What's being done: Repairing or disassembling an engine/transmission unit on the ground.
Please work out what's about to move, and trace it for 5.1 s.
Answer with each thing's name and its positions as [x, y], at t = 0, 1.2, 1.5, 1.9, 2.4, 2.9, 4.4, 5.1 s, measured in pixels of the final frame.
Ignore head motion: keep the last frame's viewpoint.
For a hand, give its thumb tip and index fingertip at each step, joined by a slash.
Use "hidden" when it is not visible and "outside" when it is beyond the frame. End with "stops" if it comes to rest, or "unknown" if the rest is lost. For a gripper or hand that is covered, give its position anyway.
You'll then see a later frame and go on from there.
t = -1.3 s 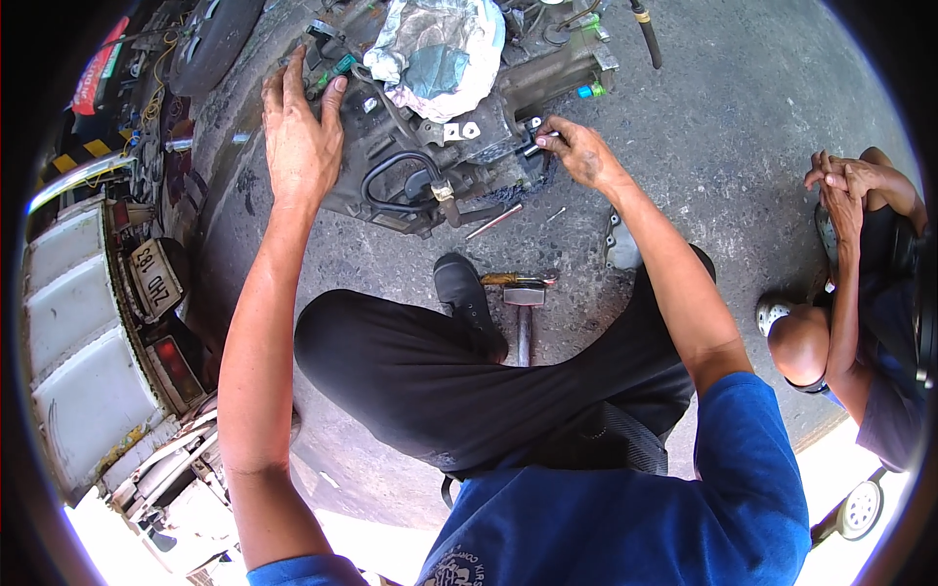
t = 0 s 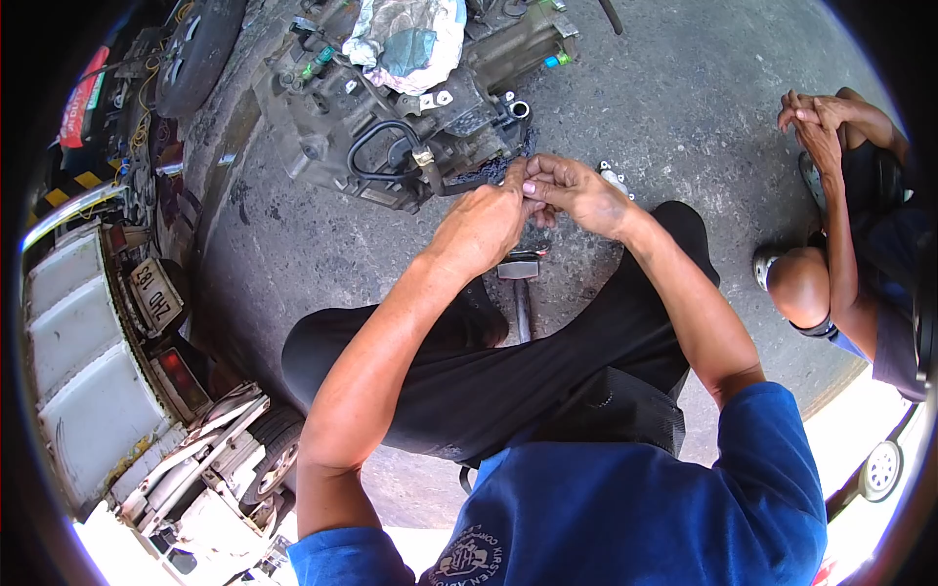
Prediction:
ratchet wrench with yellow handle: [525, 253] [558, 183] [546, 175] [550, 175] [562, 128] [552, 98] [549, 93] [573, 136]
chrome deep socket: hidden [493, 166] [500, 164] [516, 162] [519, 120] [513, 91] [512, 90] [533, 138]
left hand: [530, 205]/[518, 173] [508, 174]/[491, 163] [516, 169]/[500, 162] [526, 157]/[530, 161] [522, 169]/[500, 153] [530, 223]/[515, 182] [536, 234]/[524, 184] unknown
right hand: [534, 183]/[524, 190] [547, 179]/[552, 159] [537, 176]/[541, 154] [541, 180]/[542, 155] [546, 120]/[550, 101] [542, 90]/[542, 73] [535, 78]/[539, 84] [552, 126]/[566, 126]

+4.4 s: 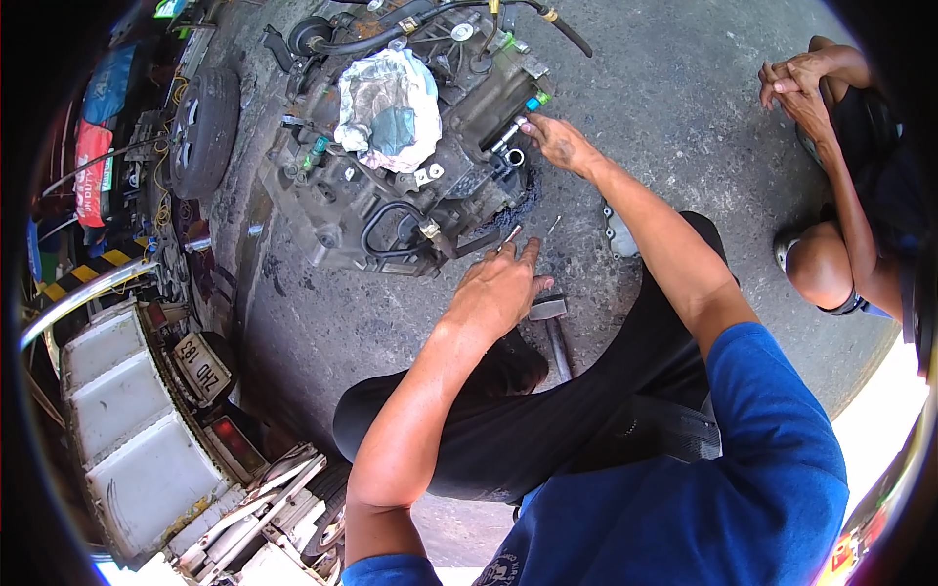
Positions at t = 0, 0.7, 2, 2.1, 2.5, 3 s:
ratchet wrench with yellow handle: [538, 135] [571, 173] [565, 180] [561, 180] [600, 212] [572, 196]
chrome deep socket: [504, 138] [534, 182] [536, 183] [536, 182] [570, 164] [562, 156]
right hand: [522, 122]/[528, 126] [549, 167]/[563, 162] [544, 174]/[557, 167] [544, 168]/[557, 162] [577, 166]/[583, 180] [619, 170]/[619, 171]

